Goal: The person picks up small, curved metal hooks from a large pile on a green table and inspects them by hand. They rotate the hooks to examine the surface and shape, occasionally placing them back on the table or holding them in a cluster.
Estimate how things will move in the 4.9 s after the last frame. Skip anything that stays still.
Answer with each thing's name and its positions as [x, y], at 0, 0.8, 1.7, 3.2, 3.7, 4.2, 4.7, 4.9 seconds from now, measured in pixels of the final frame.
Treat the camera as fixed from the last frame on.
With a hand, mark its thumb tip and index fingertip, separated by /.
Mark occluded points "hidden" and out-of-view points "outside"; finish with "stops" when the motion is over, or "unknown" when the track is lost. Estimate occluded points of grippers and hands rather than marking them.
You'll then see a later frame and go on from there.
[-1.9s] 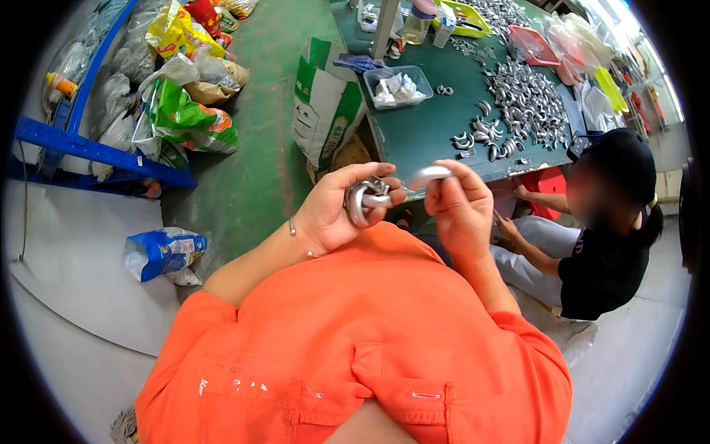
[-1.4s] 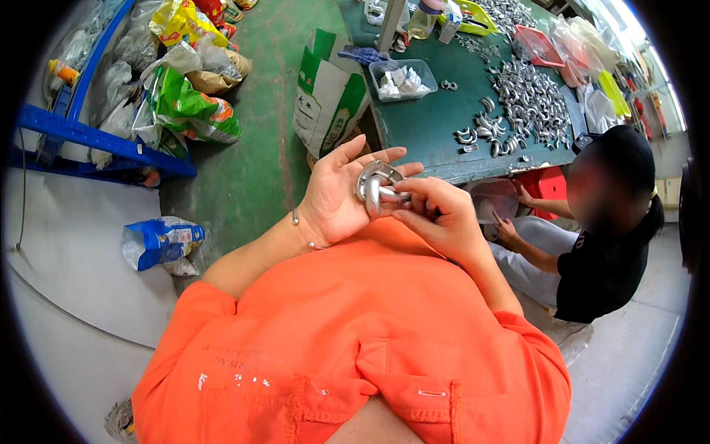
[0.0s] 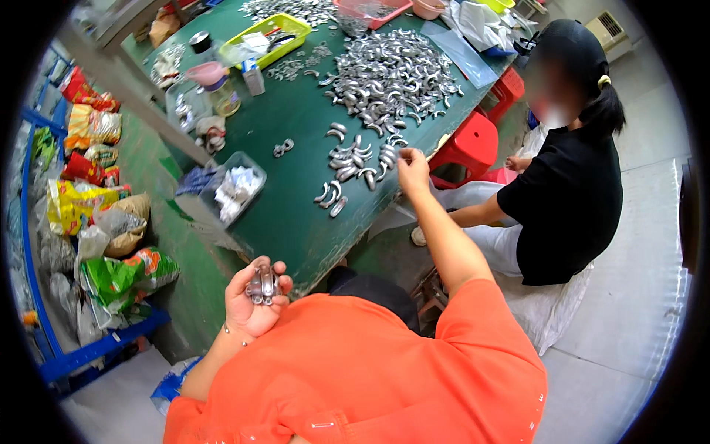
bunch of curved metal hooks: [262, 284] [290, 210] [298, 208] [287, 218] [279, 202] [277, 218] stops
curved silver metal hook: hidden [419, 120] [317, 161] [309, 186] [308, 181] [286, 199] [292, 232] [299, 233]
curved silver metal hook: hidden hidden hidden hidden hidden hidden [402, 84] [360, 108]
left hand: [254, 266]/[259, 265] [287, 196]/[292, 192] [293, 178]/[304, 174] [291, 191]/[293, 190] [302, 195]/[291, 183] [275, 201]/[282, 184] [276, 196]/[276, 191] [283, 194]/[285, 190]
right hand: [400, 158]/[401, 152] [419, 119]/[421, 119] [327, 163]/[324, 136] [317, 193]/[312, 159] [320, 190]/[319, 166] [373, 108]/[375, 102] [400, 83]/[399, 83] [369, 102]/[366, 104]

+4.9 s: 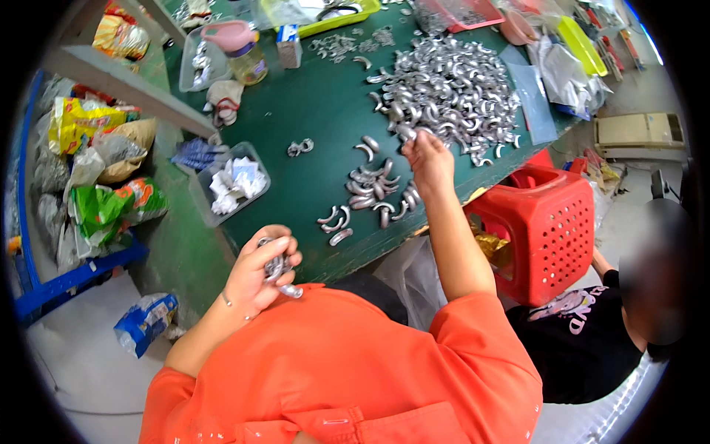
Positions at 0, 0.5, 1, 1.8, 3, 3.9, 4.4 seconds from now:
bunch of curved metal hooks: [273, 263] [276, 265] [264, 286] [262, 287] [258, 305] [176, 389] [162, 415]
curved silver metal hook: [290, 291] [289, 296] [279, 316] [275, 315] [277, 335] [196, 405] [178, 425]
curved silver metal hook: [408, 134] [309, 233] [297, 254] [289, 260] [281, 267] [176, 374] [150, 400]
left hand: [283, 240]/[287, 230] [286, 240]/[296, 229] [273, 264]/[285, 251] [267, 256]/[277, 255] [257, 274]/[266, 281] [163, 374]/[171, 379] [143, 403]/[152, 405]
right hand: [422, 133]/[417, 132] [337, 224]/[323, 221] [326, 245]/[312, 244] [310, 259]/[303, 246] [298, 271]/[292, 252] [190, 377]/[182, 366] [161, 402]/[151, 394]

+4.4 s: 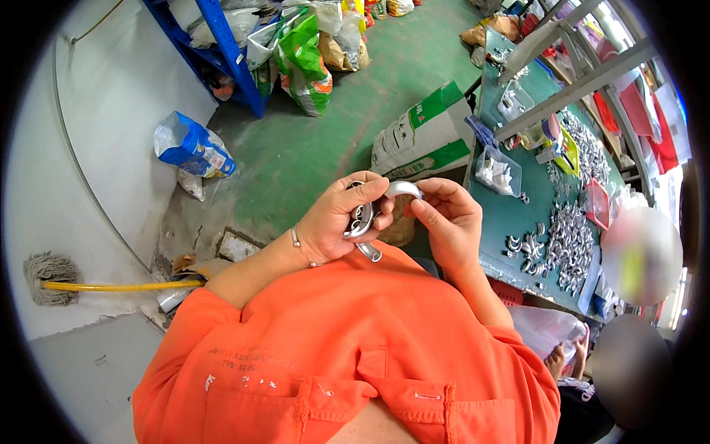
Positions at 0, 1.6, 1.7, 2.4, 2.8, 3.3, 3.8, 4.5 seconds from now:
bunch of curved metal hooks: [358, 216] [264, 116] [268, 107] [297, 10] outside outside outside outside
curved silver metal hook: [369, 251] hidden hidden [322, 20] outside outside outside outside
curved silver metal hook: [404, 188] [295, 137] [298, 128] [332, 23] outside outside outside outside
left hand: [376, 177]/[380, 194] [248, 96]/[269, 81] [252, 88]/[274, 73] outside outside outside outside outside
right hand: [416, 206]/[419, 187] [305, 148]/[300, 126] [304, 142]/[298, 119] [332, 19]/[328, 20] outside outside outside outside

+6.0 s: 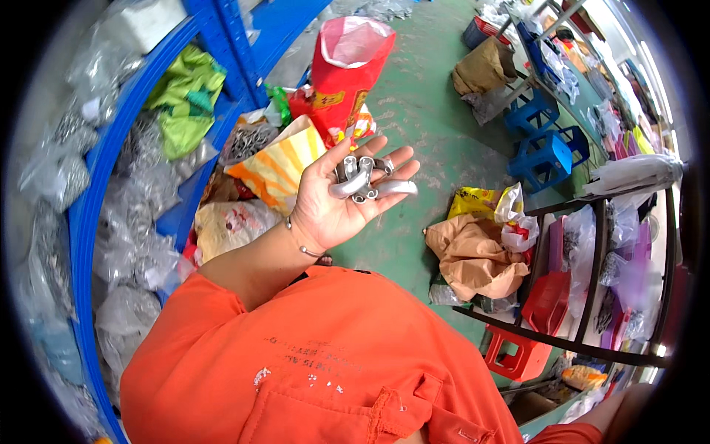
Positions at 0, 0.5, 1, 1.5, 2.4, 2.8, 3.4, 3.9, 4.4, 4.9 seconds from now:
bunch of curved metal hooks: [357, 178] [459, 85] [480, 50] [480, 8] outside outside outside outside outside outside
curved silver metal hook: [395, 186] [482, 91] [495, 55] [493, 12] outside outside outside outside hidden hidden
left hand: [343, 139]/[384, 137] [446, 59]/[469, 62] [470, 32]/[483, 37] outside outside outside outside outside outside outside
right hand: [616, 361]/[618, 353] [601, 171]/[597, 160] unknown

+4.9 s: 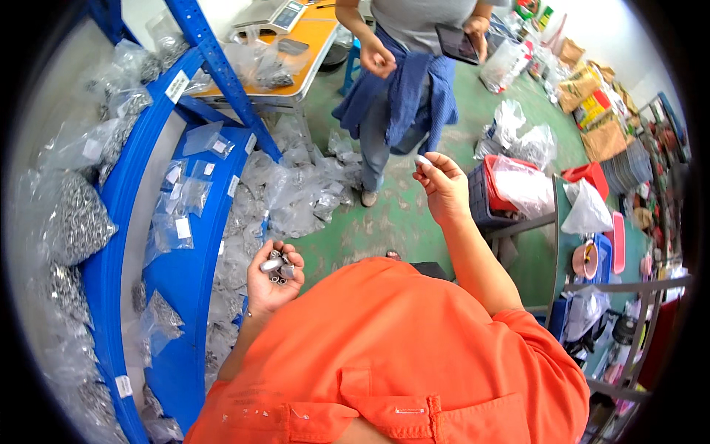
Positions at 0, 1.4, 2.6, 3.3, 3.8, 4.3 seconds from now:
bunch of curved metal hooks: [275, 266] [284, 293] [292, 270] [311, 279] [321, 275] [318, 274]
curved silver metal hook: [423, 162] [411, 122] [454, 66] stops
curved silver metal hook: hidden hidden [312, 234] [325, 235] [340, 240] [377, 182]
left hand: [269, 243]/[276, 245] [270, 277]/[279, 273] [272, 248]/[287, 244] [307, 254]/[316, 248] [316, 249]/[325, 248] [311, 248]/[317, 250]
right hand: [426, 165]/[428, 155] [414, 133]/[415, 112] [328, 232]/[321, 218] [336, 240]/[330, 221] [347, 241]/[338, 226] [390, 181]/[383, 172]

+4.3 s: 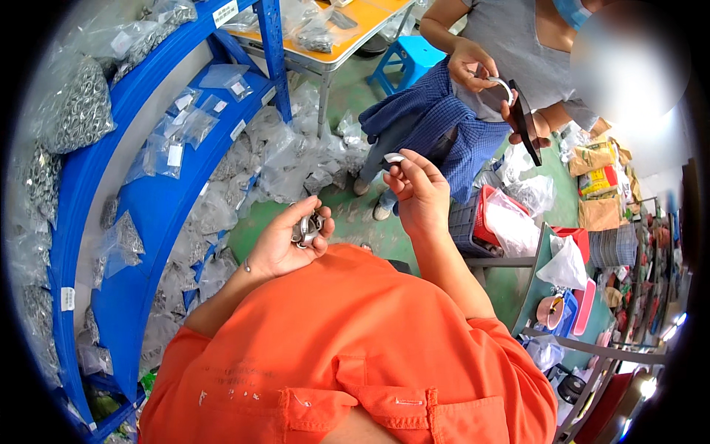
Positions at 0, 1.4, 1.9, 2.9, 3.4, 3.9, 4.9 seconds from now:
bunch of curved metal hooks: [306, 229] [309, 211] [311, 212] [307, 222] [322, 220] [360, 210] [385, 203]
curved silver metal hook: [394, 159] [403, 143] [402, 194] [379, 213] [388, 213] [427, 201] [451, 189]
curved silver metal hook: hidden hidden hidden [349, 203] [355, 195] [398, 189] [424, 178]
left hand: [308, 200]/[314, 205] [299, 186]/[315, 190] [297, 187]/[320, 177] [312, 202]/[316, 192] [331, 194]/[338, 191] [371, 186]/[376, 182] [398, 180]/[407, 177]
right hand: [407, 162]/[402, 152] [415, 156]/[414, 141] [385, 199]/[384, 190] [374, 183]/[363, 191] [383, 186]/[366, 184] [403, 200]/[405, 177] [434, 186]/[433, 169]

